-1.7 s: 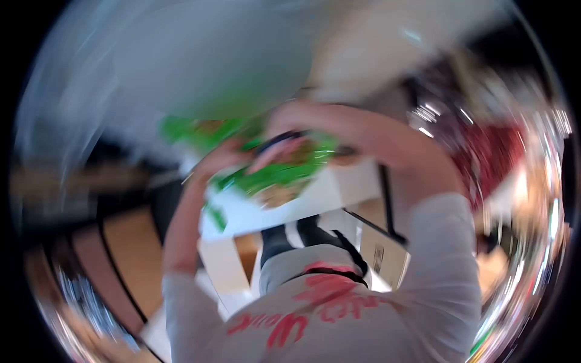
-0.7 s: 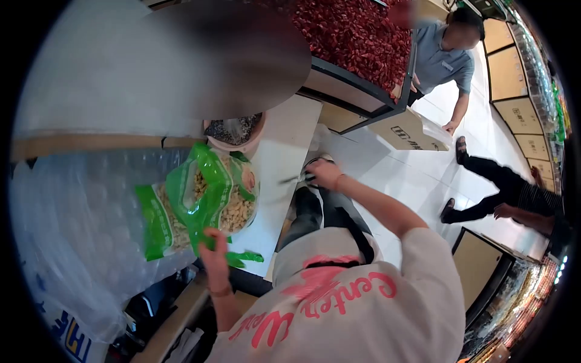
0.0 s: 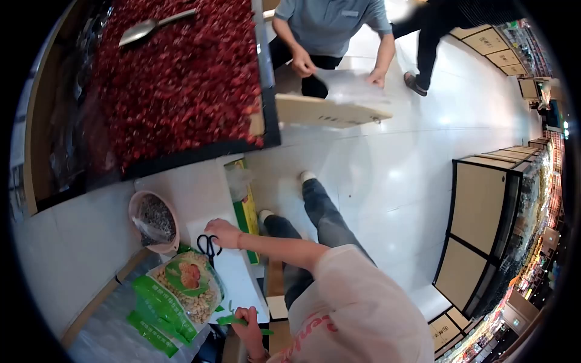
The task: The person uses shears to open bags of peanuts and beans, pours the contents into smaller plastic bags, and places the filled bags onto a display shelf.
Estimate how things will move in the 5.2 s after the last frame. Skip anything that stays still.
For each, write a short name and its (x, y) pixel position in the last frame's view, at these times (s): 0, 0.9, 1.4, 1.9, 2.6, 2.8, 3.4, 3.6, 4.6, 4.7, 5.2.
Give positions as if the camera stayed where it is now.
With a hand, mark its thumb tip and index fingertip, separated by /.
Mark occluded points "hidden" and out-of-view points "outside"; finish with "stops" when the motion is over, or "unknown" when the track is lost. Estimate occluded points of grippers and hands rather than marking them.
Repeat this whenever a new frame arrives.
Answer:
green plastic strip: (236, 321) (313, 226) (331, 232) (156, 245) (143, 201) (269, 146) (330, 123) (323, 124) (311, 138) stops
empty clear plastic bag: hidden hidden hidden (90, 150) (185, 93) (346, 119) (428, 93) (409, 72) (371, 71) hidden hidden
left hand: (253, 307)/(246, 319) (332, 217)/(323, 233) (334, 230)/(325, 235) (141, 220)/(152, 212) (160, 184)/(164, 187) (275, 143)/(268, 127) (344, 120)/(342, 138) (337, 120)/(335, 117) (325, 134)/(323, 132) (326, 134)/(317, 138) (324, 135)/(304, 143)
right hand: (211, 238)/(206, 233) (401, 141)/(395, 140) (397, 110)/(397, 99) (526, 215)/(522, 180) (299, 90)/(315, 40) (407, 118)/(396, 110) (447, 108)/(443, 102) (435, 98)/(432, 92) (406, 88)/(399, 86) (418, 92)/(411, 94) (429, 91)/(421, 97)

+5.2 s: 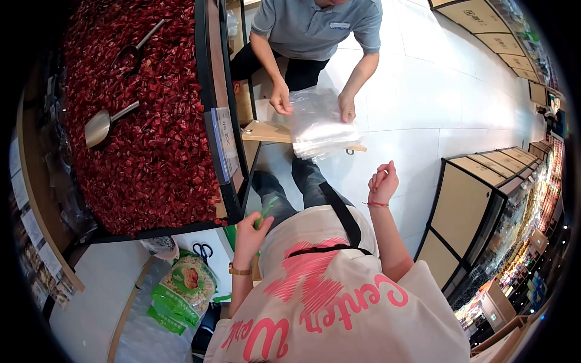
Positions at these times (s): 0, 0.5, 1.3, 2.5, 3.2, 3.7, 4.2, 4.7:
green plastic strip: (261, 218) (264, 222) (264, 228) (247, 222) (249, 217) (220, 235) (181, 237) (198, 244)
empty clear plastic bag: hidden hidden hidden (304, 157) (303, 146) (303, 189) (253, 211) (250, 203)
left hand: (271, 218)/(255, 225) (273, 222)/(257, 231) (266, 223)/(259, 228) (257, 212)/(259, 230) (261, 215)/(261, 225) (240, 229)/(219, 208) (201, 234)/(194, 217) (215, 240)/(212, 239)
right hand: (393, 159)/(380, 168) (408, 210)/(397, 201) (338, 262)/(337, 255) (322, 238)/(320, 230) (328, 165)/(329, 148) (361, 212)/(356, 194) (352, 257)/(344, 240) (308, 218)/(305, 203)

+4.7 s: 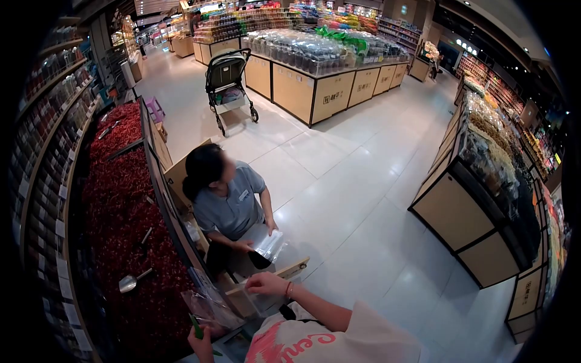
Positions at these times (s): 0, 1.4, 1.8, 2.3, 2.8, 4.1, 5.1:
green plastic strip: (197, 329) (218, 327) (212, 333) (212, 331) (222, 327) (204, 336) outside
empty clear plastic bag: (222, 301) (234, 293) (229, 299) (231, 306) (239, 299) (213, 303) (127, 350)
left hand: (207, 325)/(206, 326) (224, 321)/(223, 327) (220, 327)/(219, 326) (220, 325)/(220, 325) (228, 318)/(223, 326) (204, 337)/(204, 333) outside
right hand: (250, 290)/(247, 285) (267, 253)/(262, 251) (259, 282)/(249, 271) (259, 302)/(246, 290) (259, 281)/(247, 272) (254, 267)/(251, 253) unknown

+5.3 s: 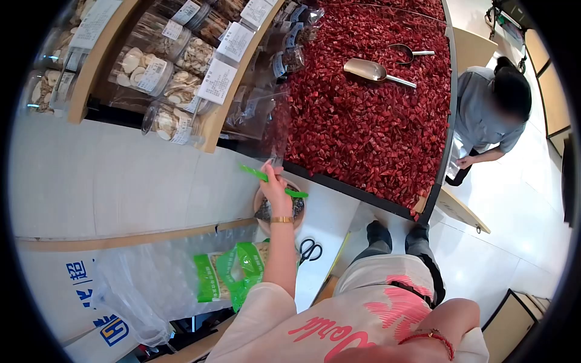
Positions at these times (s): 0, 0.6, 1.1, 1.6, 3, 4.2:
green plastic strip: (272, 181) (257, 152) (453, 284) (514, 314) hidden hidden
empty clear plastic bag: (265, 123) (262, 103) hidden hidden hidden hidden
left hand: (267, 163)/(270, 158) (265, 151)/(264, 165) (463, 281)/(455, 283) (519, 310)/(518, 308) unknown

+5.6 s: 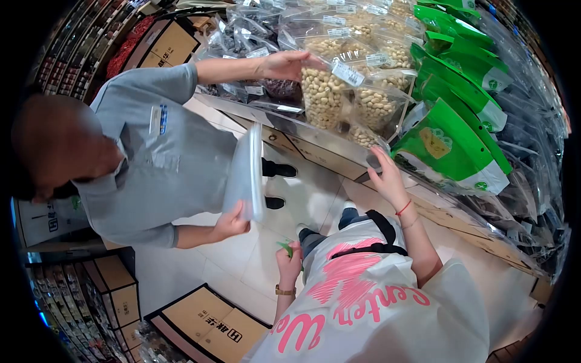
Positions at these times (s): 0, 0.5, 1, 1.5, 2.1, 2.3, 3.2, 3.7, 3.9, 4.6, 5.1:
green plastic strip: (288, 250) (268, 260) (241, 256) (235, 254) (232, 253) (231, 251) (240, 245) (254, 238) (257, 235) (267, 246) (251, 243)
left hand: (295, 240)/(298, 254) (277, 253)/(279, 263) (247, 252)/(248, 263) (240, 250)/(242, 261) (236, 249)/(240, 259) (237, 247)/(240, 258) (247, 238)/(249, 252) (260, 232)/(261, 243) (262, 230)/(262, 243) (271, 245)/(262, 242) (255, 240)/(249, 241)
right hand: (369, 165)/(372, 146) (363, 172)/(364, 152) (354, 171)/(357, 154) (352, 172)/(357, 156) (351, 172)/(355, 157) (351, 170)/(355, 157) (358, 161)/(368, 145) (357, 165)/(365, 144) (356, 166)/(365, 144) (352, 161)/(366, 139) (331, 89)/(322, 79)

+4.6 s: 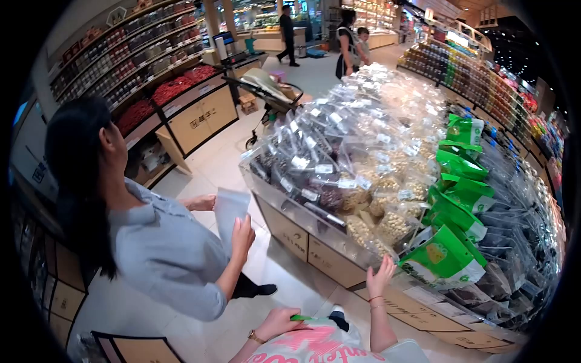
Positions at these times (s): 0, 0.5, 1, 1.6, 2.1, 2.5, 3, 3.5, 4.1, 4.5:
green plastic strip: (300, 318) (287, 312) (326, 217) (381, 259) (411, 282) (420, 283) hidden hidden (422, 249) (409, 308)
clear labeled bag of peanuts: (361, 229) (360, 218) (372, 232) (384, 242) (430, 286) (437, 288) (446, 286) (421, 265) (401, 233) (386, 208)
clear labeled bag of peanuts: (396, 225) (396, 225) (396, 225) (396, 225) (396, 225) (396, 225) (397, 223) (398, 223) (406, 210) (411, 201)
left hand: (304, 317)/(295, 314) (292, 310)/(285, 311) (340, 237)/(329, 193) (373, 264)/(373, 237) (407, 275)/(410, 270) (421, 278)/(424, 264) (398, 226)/(393, 212) (399, 227)/(396, 218) (395, 221)/(398, 223) (376, 197)/(381, 198)
right hand: (373, 265)/(387, 250) (374, 211)/(371, 203) (410, 178)/(402, 188) (390, 262)/(402, 229) (444, 296)/(434, 267) (448, 302)/(433, 284) (454, 298)/(448, 283) (423, 274)/(430, 269) (423, 244)/(421, 245) (443, 291)/(431, 303)

